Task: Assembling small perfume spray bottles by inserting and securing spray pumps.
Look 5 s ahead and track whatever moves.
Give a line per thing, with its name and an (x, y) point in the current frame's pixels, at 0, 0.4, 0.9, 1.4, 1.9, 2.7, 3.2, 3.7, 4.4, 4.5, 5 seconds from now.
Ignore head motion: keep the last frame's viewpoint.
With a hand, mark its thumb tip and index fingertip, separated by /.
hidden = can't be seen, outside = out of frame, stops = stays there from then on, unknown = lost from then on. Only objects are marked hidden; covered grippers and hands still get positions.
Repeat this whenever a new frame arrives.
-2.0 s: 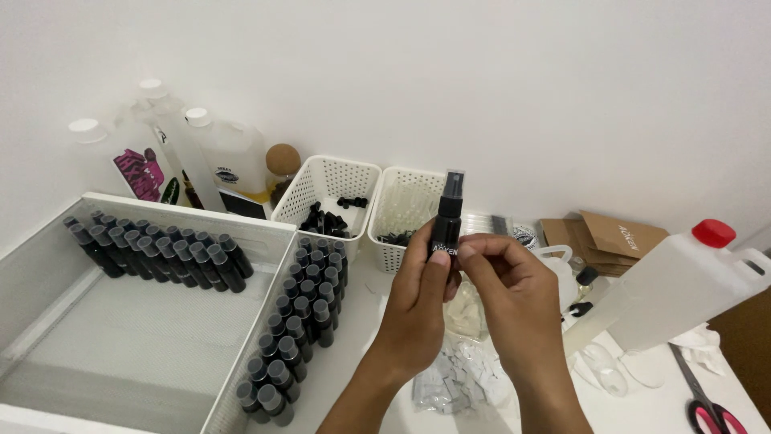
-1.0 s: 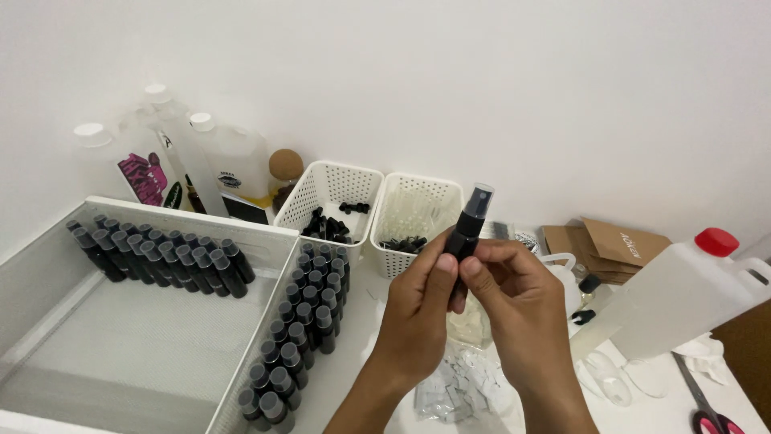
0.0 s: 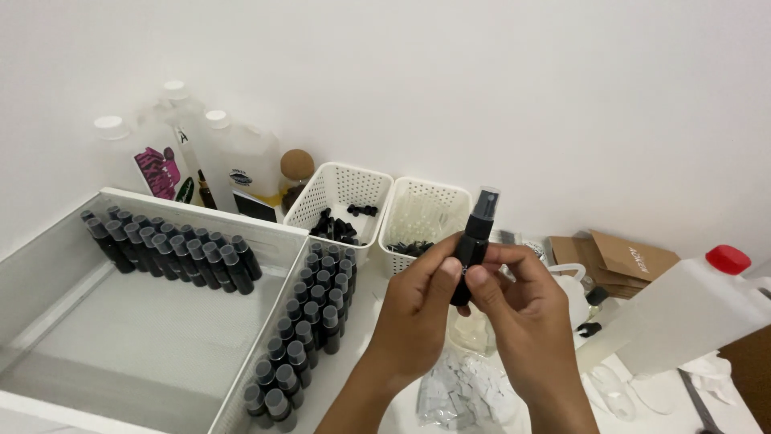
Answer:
black spray bottle with clear cap: (473, 245) (471, 245) (492, 243) (488, 245) (502, 246) (300, 223) hidden hidden (238, 286) stops
left hand: (456, 261)/(483, 245) (445, 258)/(479, 248) (463, 263)/(490, 243) (457, 259)/(491, 248) (469, 267)/(490, 233) (329, 230)/(289, 176) (244, 253)/(262, 247) (256, 255)/(273, 237) (316, 277)/(315, 267) (334, 298)/(325, 292) (313, 315)/(321, 319)
right hand: (473, 269)/(475, 264) (481, 268)/(478, 267) (485, 273)/(493, 274) (500, 272)/(504, 274) (493, 281)/(497, 258) (496, 271)/(496, 253) (501, 275)/(497, 258) (518, 274)/(514, 256) (545, 275)/(542, 280) (570, 278)/(557, 285) (517, 405)/(514, 412)

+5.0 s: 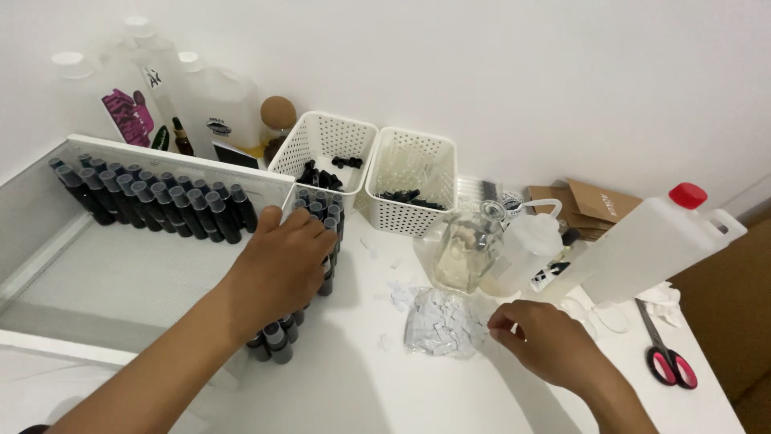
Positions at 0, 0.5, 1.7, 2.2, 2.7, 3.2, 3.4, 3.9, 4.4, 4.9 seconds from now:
black spray bottle with clear cap: (326, 276) (366, 298) hidden hidden hidden hidden hidden hidden hidden hidden
small logo sticker: hidden hidden hidden hidden (490, 328) (500, 291) (480, 247) (463, 199) (465, 185) (462, 186)
left hand: (305, 258)/(314, 261) (363, 288)/(360, 283) (381, 285)/(388, 269) (397, 288)/(402, 276) (404, 288)/(407, 276) (424, 266)/(425, 253) (471, 254)/(472, 233) (461, 196)/(456, 190) (457, 189)/(467, 176) (453, 185)/(467, 175)
right hand: (497, 331)/(494, 338) (484, 345)/(491, 350) (487, 331)/(486, 341) (493, 327)/(501, 344) (496, 327)/(492, 340) (520, 296)/(521, 313) (494, 250)/(498, 269) (471, 202)/(468, 208) (474, 186)/(470, 190) (471, 188)/(466, 187)

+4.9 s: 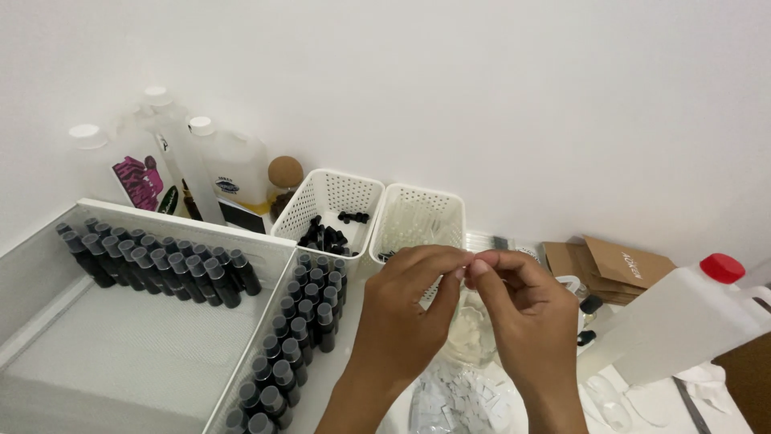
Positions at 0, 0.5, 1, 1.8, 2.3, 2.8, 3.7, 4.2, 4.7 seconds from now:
small logo sticker: (467, 266) (461, 267) (463, 268) (461, 268) (462, 269) (463, 269) (457, 275) (466, 280) (453, 282)
left hand: (457, 269)/(472, 258) (452, 267)/(469, 261) (451, 271)/(473, 259) (452, 271)/(466, 260) (455, 271)/(468, 261) (453, 272)/(470, 261) (451, 271)/(452, 278) (402, 319)/(409, 334) (433, 274)/(433, 303)
right hand: (478, 266)/(472, 264) (470, 266)/(466, 262) (475, 266)/(469, 263) (471, 267)/(464, 263) (473, 266)/(464, 263) (475, 268)/(464, 264) (464, 275)/(459, 282) (485, 272)/(477, 280) (479, 271)/(470, 279)

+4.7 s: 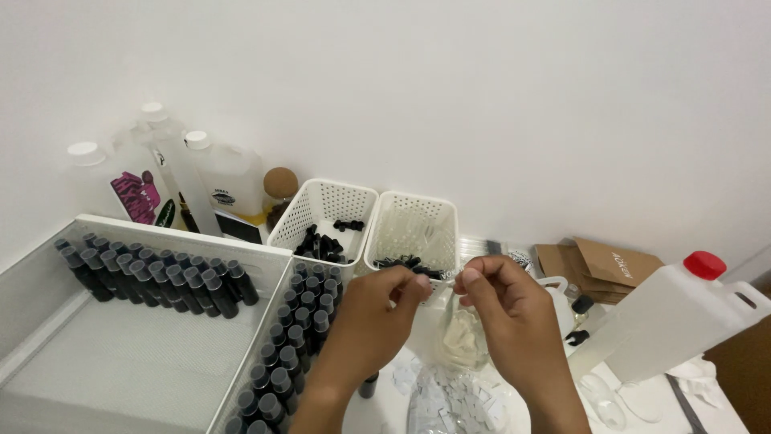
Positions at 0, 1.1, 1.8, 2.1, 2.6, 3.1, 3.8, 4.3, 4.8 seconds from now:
black spray bottle with clear cap: (369, 383) (369, 383) (369, 383) (369, 383) (370, 384) (371, 384) (430, 244) (425, 245) (443, 247)
small logo sticker: (446, 285) (441, 288) (436, 288) (443, 286) (444, 286) (480, 253) (486, 232) (461, 259) (451, 263)
left hand: (426, 277)/(427, 305) (428, 283)/(435, 308) (424, 287)/(426, 303) (427, 281)/(429, 293) (429, 287)/(423, 279) (349, 360)/(366, 363) (430, 269)/(438, 252) (419, 262)/(428, 252) (443, 281)/(450, 253)
right hand: (470, 273)/(462, 281) (455, 283)/(456, 276) (452, 287)/(446, 290) (463, 284)/(462, 292) (462, 284)/(463, 295) (472, 279)/(480, 255) (436, 283)/(481, 237) (472, 267)/(462, 266) (463, 268)/(451, 273)

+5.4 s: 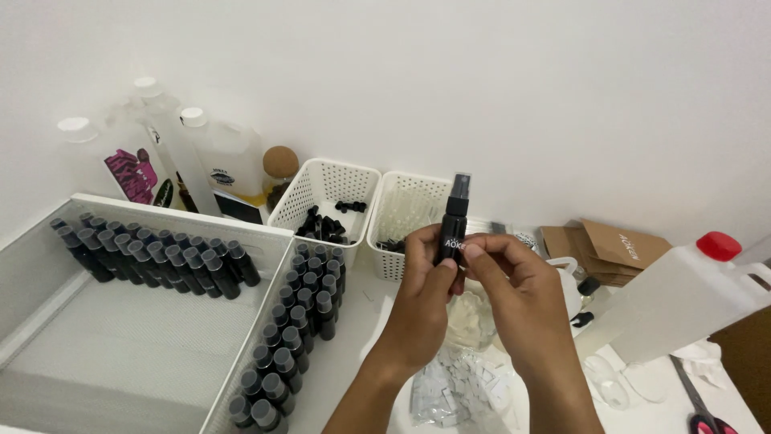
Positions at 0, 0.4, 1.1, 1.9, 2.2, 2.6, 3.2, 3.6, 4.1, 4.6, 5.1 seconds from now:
black spray bottle with clear cap: (453, 229) (453, 228) (452, 228) (451, 227) (448, 226) (446, 225) (443, 221) (449, 222) (412, 218) (446, 227) (450, 228)
left hand: (449, 263)/(455, 236) (448, 255)/(455, 236) (440, 247)/(453, 239) (439, 247)/(454, 238) (434, 244)/(452, 238) (435, 242)/(454, 240) (437, 244)/(443, 229) (441, 244)/(452, 230) (407, 237)/(420, 230) (431, 244)/(461, 233) (438, 254)/(465, 237)

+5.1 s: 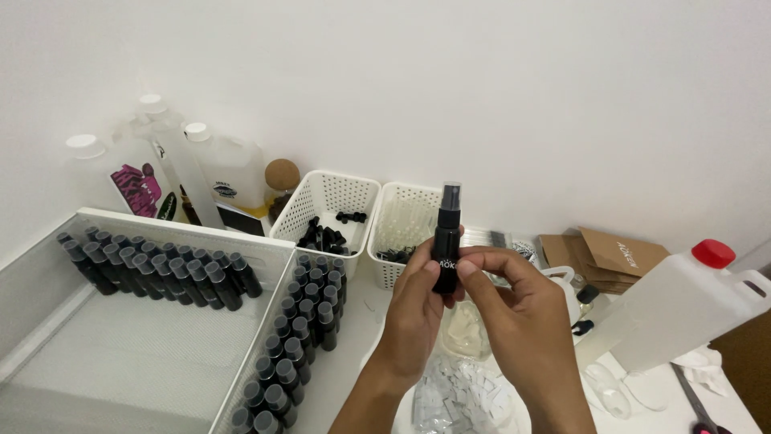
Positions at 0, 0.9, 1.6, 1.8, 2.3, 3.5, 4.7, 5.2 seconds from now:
black spray bottle with clear cap: (447, 239) (448, 240) (451, 241) (451, 241) (450, 241) (447, 239) (469, 243) (463, 246)
left hand: (436, 264)/(462, 247) (440, 260)/(467, 247) (437, 259)/(467, 250) (434, 256)/(466, 253) (439, 256)/(467, 251) (434, 257)/(467, 235) (462, 264)/(489, 270) (440, 257)/(481, 269)
right hand: (464, 266)/(456, 269) (466, 265)/(458, 274) (466, 265)/(460, 274) (467, 264)/(460, 274) (466, 265)/(459, 276) (461, 266)/(473, 255) (475, 265)/(475, 270) (478, 261)/(468, 273)

